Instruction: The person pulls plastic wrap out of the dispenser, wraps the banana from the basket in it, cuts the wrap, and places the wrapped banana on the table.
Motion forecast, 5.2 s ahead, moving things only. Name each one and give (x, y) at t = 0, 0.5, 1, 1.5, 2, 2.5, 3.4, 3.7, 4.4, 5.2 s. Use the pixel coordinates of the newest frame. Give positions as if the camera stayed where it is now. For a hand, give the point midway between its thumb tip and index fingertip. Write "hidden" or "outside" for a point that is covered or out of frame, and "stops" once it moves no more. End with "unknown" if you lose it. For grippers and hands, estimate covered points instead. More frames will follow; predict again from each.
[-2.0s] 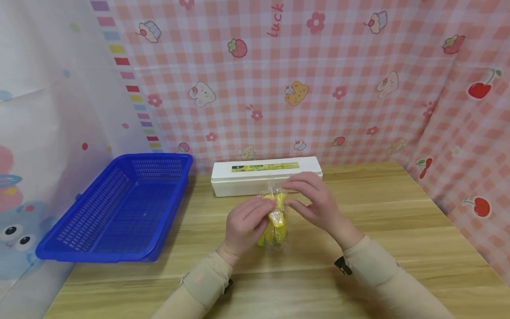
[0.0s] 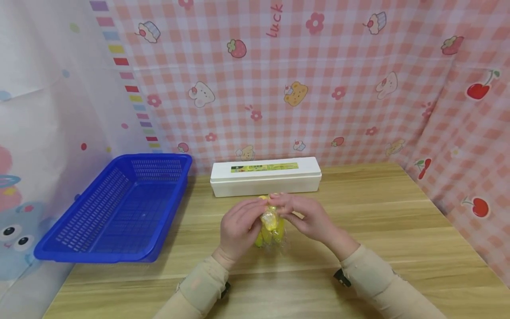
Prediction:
plastic-wrapped yellow banana bunch: (269, 223) (267, 222) (266, 223) (267, 223) (268, 224) (270, 224) (268, 212) (267, 208) (271, 201) (273, 199)
left hand: (261, 207) (257, 204) (255, 204) (254, 207) (256, 208) (259, 208) (246, 200) (244, 198) (248, 197) (258, 193)
right hand: (276, 213) (271, 214) (271, 215) (268, 206) (264, 208) (266, 206) (274, 198) (274, 201) (286, 200) (285, 198)

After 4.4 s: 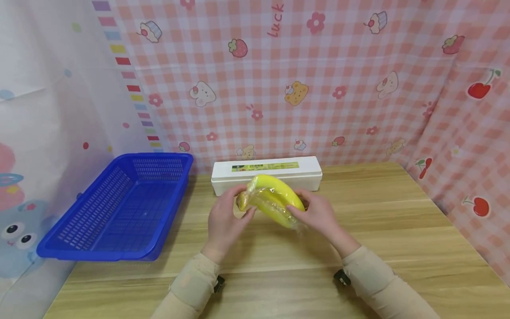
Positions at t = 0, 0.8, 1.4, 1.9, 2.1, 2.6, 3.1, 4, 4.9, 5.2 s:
plastic-wrapped yellow banana bunch: (272, 200) (274, 198) (275, 206) (274, 209) (271, 213) (271, 218) (273, 220) (276, 221) (278, 224) (279, 224)
left hand: (249, 196) (259, 192) (271, 201) (270, 201) (268, 201) (264, 201) (267, 205) (272, 207) stops
right hand: (286, 200) (286, 197) (277, 202) (274, 204) (276, 202) (281, 205) (278, 206) (281, 197) (277, 201) (277, 203)

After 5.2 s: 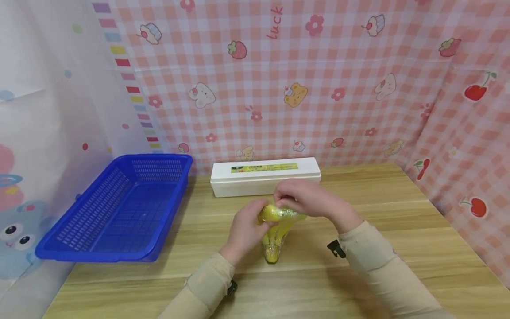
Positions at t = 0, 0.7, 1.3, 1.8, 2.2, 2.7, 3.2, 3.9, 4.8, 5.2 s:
plastic-wrapped yellow banana bunch: (278, 225) (277, 223) (276, 226) (275, 226) (275, 225) (276, 218) (275, 214) (276, 211) (282, 203) (281, 201)
left hand: (272, 212) (270, 210) (270, 210) (270, 210) (270, 211) (268, 207) (263, 203) (261, 201) (256, 196) (253, 202)
right hand: (276, 204) (281, 195) (272, 209) (270, 209) (271, 210) (283, 203) (286, 200) (285, 205) (295, 200) (294, 197)

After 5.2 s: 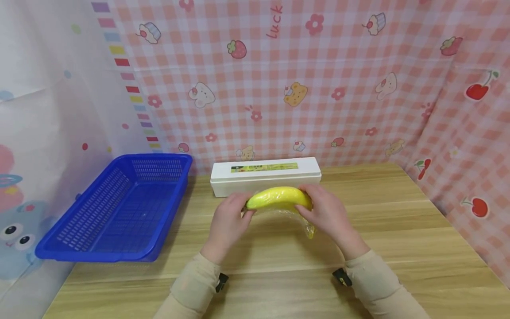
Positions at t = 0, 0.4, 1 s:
plastic-wrapped yellow banana bunch: (280, 201) (276, 207) (271, 213)
left hand: (253, 202) (248, 210) (243, 219)
right hand: (294, 197) (287, 200) (281, 203)

